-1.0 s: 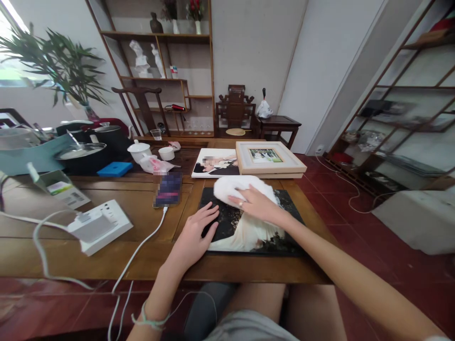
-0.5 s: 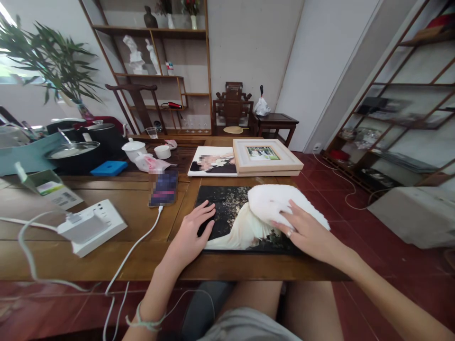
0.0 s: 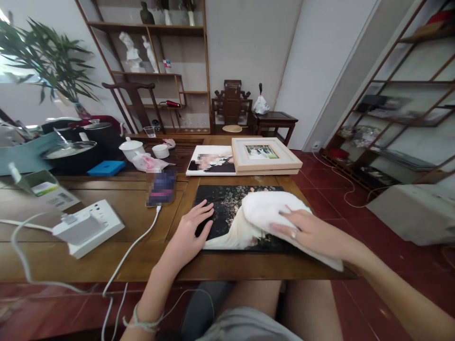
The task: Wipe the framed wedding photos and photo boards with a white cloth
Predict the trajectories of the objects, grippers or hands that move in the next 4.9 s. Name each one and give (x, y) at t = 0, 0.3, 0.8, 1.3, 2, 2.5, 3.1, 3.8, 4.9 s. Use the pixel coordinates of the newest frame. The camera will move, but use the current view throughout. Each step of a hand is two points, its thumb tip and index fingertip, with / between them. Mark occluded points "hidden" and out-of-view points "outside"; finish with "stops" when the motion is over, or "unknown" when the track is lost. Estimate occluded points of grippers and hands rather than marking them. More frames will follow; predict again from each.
white fluffy cloth: (283, 219) (270, 195) (273, 238) (261, 193) (255, 224) (246, 193) (249, 213) (239, 247) (253, 192)
left hand: (213, 222)/(218, 213) (212, 222)/(217, 213) (212, 222)/(218, 213) (212, 222)/(218, 213) (212, 222)/(218, 214) (212, 222)/(217, 213) (212, 221)/(217, 213) (201, 218)/(210, 200) (210, 220)/(216, 209)
right hand: (274, 228)/(270, 220) (259, 194)/(256, 193) (267, 275)/(267, 272) (251, 195)/(250, 187) (248, 250)/(241, 242) (230, 199)/(228, 199) (233, 229)/(230, 222) (220, 301)/(213, 280) (242, 196)/(240, 196)

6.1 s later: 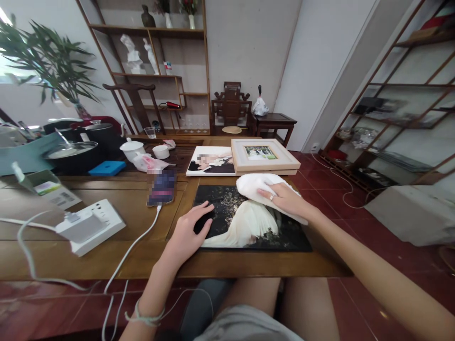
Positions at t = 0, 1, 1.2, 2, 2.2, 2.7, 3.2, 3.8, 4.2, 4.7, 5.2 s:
white fluffy cloth: (269, 193) (258, 193) (259, 209) (246, 193) (249, 223) (258, 197) (235, 225) (253, 198) (229, 193) (276, 197) (278, 207)
left hand: (211, 220)/(216, 208) (211, 220)/(215, 208) (211, 220)/(215, 208) (211, 220)/(214, 207) (210, 220)/(214, 207) (211, 219)/(215, 207) (198, 214)/(206, 197) (212, 221)/(217, 212) stops
right hand: (258, 191)/(258, 195) (245, 191)/(245, 196) (242, 219)/(240, 220) (228, 200)/(226, 203) (232, 248)/(226, 241) (241, 201)/(237, 201) (220, 262)/(215, 256) (238, 196)/(238, 199) (213, 195)/(212, 196) (268, 192)/(268, 199) (270, 218)/(269, 220)

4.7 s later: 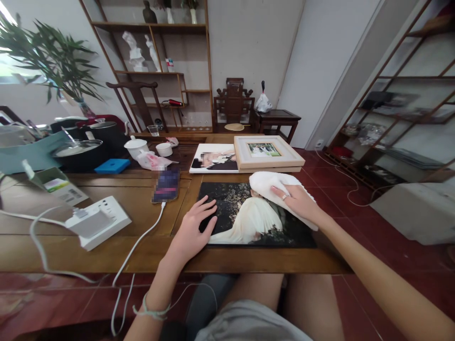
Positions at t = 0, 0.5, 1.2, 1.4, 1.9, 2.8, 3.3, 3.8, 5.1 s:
white fluffy cloth: (281, 193) (283, 203) (278, 191) (282, 209) (273, 198) (261, 190) (255, 237) (248, 189) (277, 219)
left hand: (217, 217)/(221, 210) (217, 217)/(221, 210) (218, 218)/(222, 211) (218, 218)/(222, 211) (218, 218)/(222, 212) (215, 216)/(220, 206) (211, 214)/(218, 202) (209, 212)/(217, 203) (215, 216)/(220, 208)
right hand: (273, 188)/(272, 196) (274, 214)/(273, 216) (268, 190)/(266, 193) (274, 226)/(270, 221) (263, 202)/(259, 199) (247, 189)/(245, 189) (245, 277)/(238, 270) (230, 194)/(228, 195) (268, 239)/(263, 237)

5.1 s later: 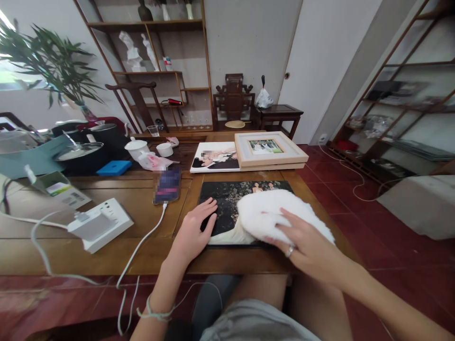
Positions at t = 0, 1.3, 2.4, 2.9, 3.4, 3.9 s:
white fluffy cloth: (280, 218) (286, 192) (286, 227) (279, 190) (283, 224) (271, 184)
right hand: (271, 239)/(267, 237) (277, 204)/(273, 201) (280, 256)/(272, 251) (268, 188)/(267, 191) (277, 253)/(273, 250) (258, 186)/(259, 190)

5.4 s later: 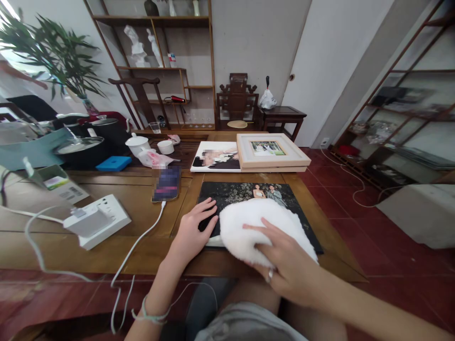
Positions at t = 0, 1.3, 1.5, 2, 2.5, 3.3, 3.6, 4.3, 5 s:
white fluffy cloth: (264, 233) (242, 215) (250, 234) (301, 208) (228, 188) (296, 215) (287, 197) (283, 196) (285, 245)
left hand: (217, 217)/(222, 210) (205, 213)/(213, 194) (212, 215)/(218, 200) (218, 218)/(223, 210) stops
right hand: (252, 265)/(244, 257) (223, 245)/(219, 237) (246, 272)/(235, 265) (286, 220)/(281, 215) (207, 195)/(210, 196) (281, 229)/(275, 226) (274, 207)/(269, 204) (277, 210)/(272, 205) (287, 283)/(281, 287)

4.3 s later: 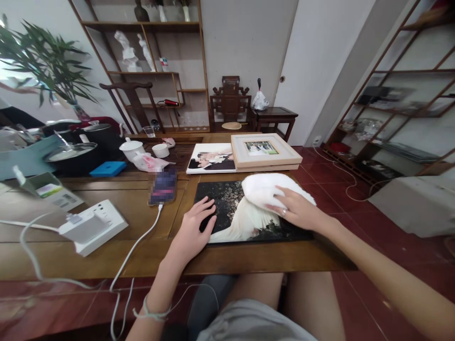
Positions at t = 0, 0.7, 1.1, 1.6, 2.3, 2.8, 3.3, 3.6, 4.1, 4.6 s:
white fluffy cloth: (276, 193) (280, 239) (262, 182) (266, 241) (266, 239) (246, 189) (258, 237) (261, 204) (248, 234) (284, 200)
left hand: (216, 217)/(221, 211) (216, 216)/(220, 210) (216, 216)/(220, 211) (216, 217)/(219, 210) (217, 216)/(219, 210) (214, 217)/(220, 211) (214, 216)/(220, 210) (214, 216)/(220, 207) (204, 211)/(209, 194) (217, 218)/(219, 207)
right hand: (271, 207)/(266, 202) (282, 275)/(277, 279) (250, 189)/(248, 186) (257, 286)/(252, 280) (260, 284)/(249, 270) (237, 204)/(230, 199) (268, 282)/(245, 272) (249, 221)/(241, 215) (249, 276)/(236, 272) (269, 201)/(265, 203)

